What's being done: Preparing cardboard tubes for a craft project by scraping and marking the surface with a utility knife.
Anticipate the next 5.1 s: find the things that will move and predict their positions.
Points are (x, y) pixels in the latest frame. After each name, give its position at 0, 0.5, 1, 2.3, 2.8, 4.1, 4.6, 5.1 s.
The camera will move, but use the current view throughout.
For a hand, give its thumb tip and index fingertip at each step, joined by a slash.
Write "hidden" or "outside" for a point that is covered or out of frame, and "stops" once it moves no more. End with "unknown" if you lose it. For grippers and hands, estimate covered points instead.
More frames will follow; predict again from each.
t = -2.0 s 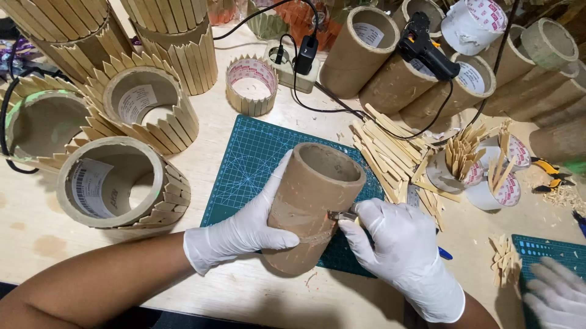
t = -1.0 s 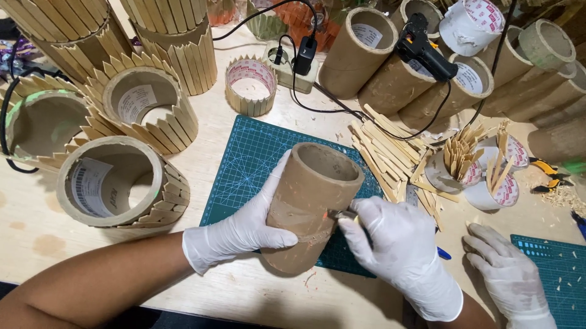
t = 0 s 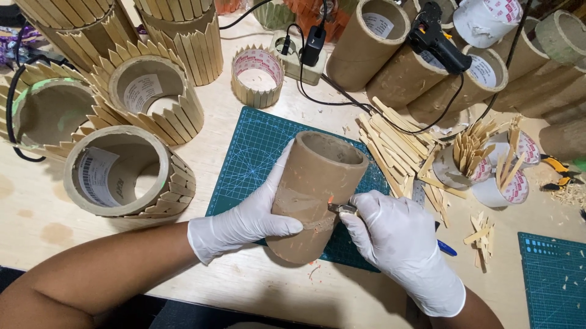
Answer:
plain brown cardboard tube: (314, 197) (315, 195) (315, 197) (316, 202) (317, 203) (322, 207) stops
small utility knife: (348, 209) (347, 203) (347, 208) (355, 217) (355, 219) (354, 227) stops
left hand: (296, 226)/(299, 139) (297, 219)/(299, 139) (298, 224)/(302, 141) (301, 235)/(312, 142) (302, 235)/(308, 144) (309, 249)/(295, 152) stops
right hand: (345, 214)/(361, 209) (344, 208)/(360, 206) (343, 214)/(367, 214) (349, 221)/(368, 166) (349, 224)/(367, 170) (346, 234)/(375, 180) stops

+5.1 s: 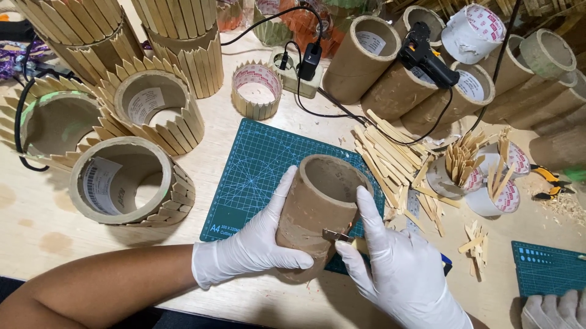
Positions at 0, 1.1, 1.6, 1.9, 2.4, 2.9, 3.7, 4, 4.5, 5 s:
plain brown cardboard tube: (318, 218) (311, 207) (313, 206) (313, 207) (312, 207) (313, 208) (312, 207) (313, 207) (314, 211) (313, 212)
small utility knife: (349, 240) (356, 212) (352, 217) (349, 219) (347, 218) (347, 220) (346, 219) (345, 219) (347, 223) (347, 225)
left hand: (306, 261)/(291, 166) (296, 235)/(297, 149) (297, 238)/(302, 151) (297, 239)/(302, 152) (296, 240)/(300, 154) (300, 242)/(302, 153) (298, 241)/(301, 154) (300, 241)/(304, 155) (299, 244)/(304, 156) (300, 246)/(305, 156)
right hand: (344, 245)/(366, 192) (358, 217)/(368, 173) (346, 224)/(371, 169) (342, 222)/(366, 170) (339, 219)/(363, 173) (339, 224)/(367, 171) (339, 222)/(361, 174) (338, 222)/(360, 175) (339, 228)/(363, 175) (341, 228)/(358, 179)

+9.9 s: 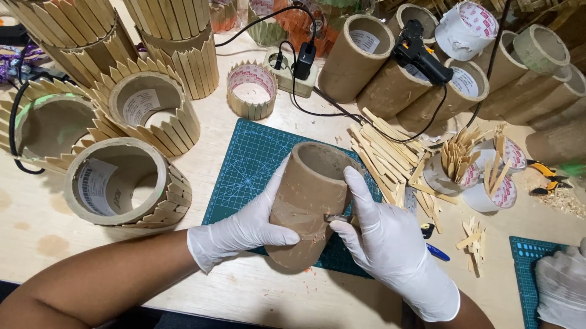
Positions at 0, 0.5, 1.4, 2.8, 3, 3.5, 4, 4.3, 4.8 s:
plain brown cardboard tube: (308, 206) (307, 207) (308, 207) (317, 189) (312, 188) (312, 184) (314, 185) (318, 187) (314, 184)
small utility knife: (342, 218) (342, 222) (343, 219) (360, 196) (362, 176) (342, 189) (349, 183) (355, 184) (358, 187)
left hand: (295, 237)/(300, 153) (294, 240)/(299, 154) (293, 238)/(300, 154) (320, 217)/(304, 134) (318, 211)/(302, 133) (317, 211)/(303, 136) (315, 216)/(303, 136) (300, 211)/(308, 140) (296, 208)/(301, 137)
right hand: (336, 224)/(355, 175) (338, 227)/(356, 176) (338, 224)/(356, 174) (374, 198)/(367, 182) (374, 181)/(363, 174) (353, 186)/(361, 198) (356, 186)/(360, 193) (362, 191)/(376, 200) (364, 194)/(366, 196)

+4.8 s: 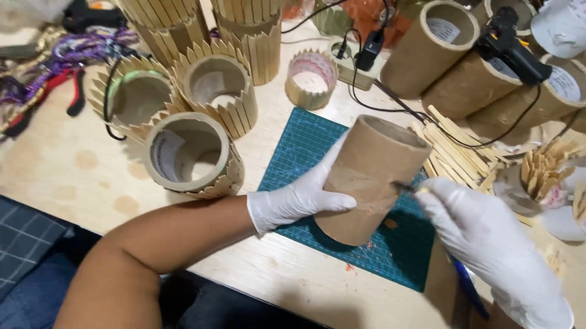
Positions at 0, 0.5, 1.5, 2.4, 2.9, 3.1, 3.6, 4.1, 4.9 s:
small utility knife: (414, 190) (399, 199) (390, 206) (383, 226) (380, 224) (387, 224) (384, 230) (379, 227) (398, 211)
left hand: (350, 202)/(358, 130) (357, 200)/(369, 130) (370, 208)/(363, 126) (363, 223)/(364, 138) (365, 219)/(362, 134) (363, 219)/(360, 134) (363, 228)/(365, 135) (362, 221)/(363, 136) (355, 184)/(353, 124)
right hand: (420, 199)/(421, 202) (405, 205)/(414, 214) (396, 196)/(403, 215) (381, 229)/(390, 235) (377, 232)/(382, 228) (387, 229)/(393, 225) (380, 239)/(386, 237) (383, 234)/(382, 246) (409, 216)/(392, 209)

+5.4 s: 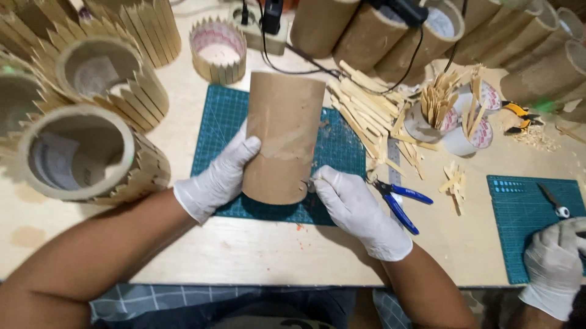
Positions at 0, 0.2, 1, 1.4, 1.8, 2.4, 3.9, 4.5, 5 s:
plain brown cardboard tube: (282, 138) (277, 139) (288, 146) (291, 146) (292, 148) (292, 146) (296, 150) stops
small utility knife: (312, 184) (304, 191) (330, 170) (322, 174) (321, 176) (329, 171) (327, 171) (338, 174) (355, 155)
left hand: (266, 136)/(268, 98) (262, 137)/(264, 103) (289, 153)/(279, 98) (292, 156)/(282, 99) (291, 165)/(284, 103) (271, 160)/(284, 108) (295, 177)/(287, 106) stops
right hand: (319, 181)/(316, 193) (310, 190)/(312, 198) (340, 169)/(325, 173) (325, 177)/(322, 184) (328, 179)/(324, 190) (337, 179)/(340, 159) (331, 171)/(327, 161) (337, 165)/(340, 154) (360, 156)/(359, 146)

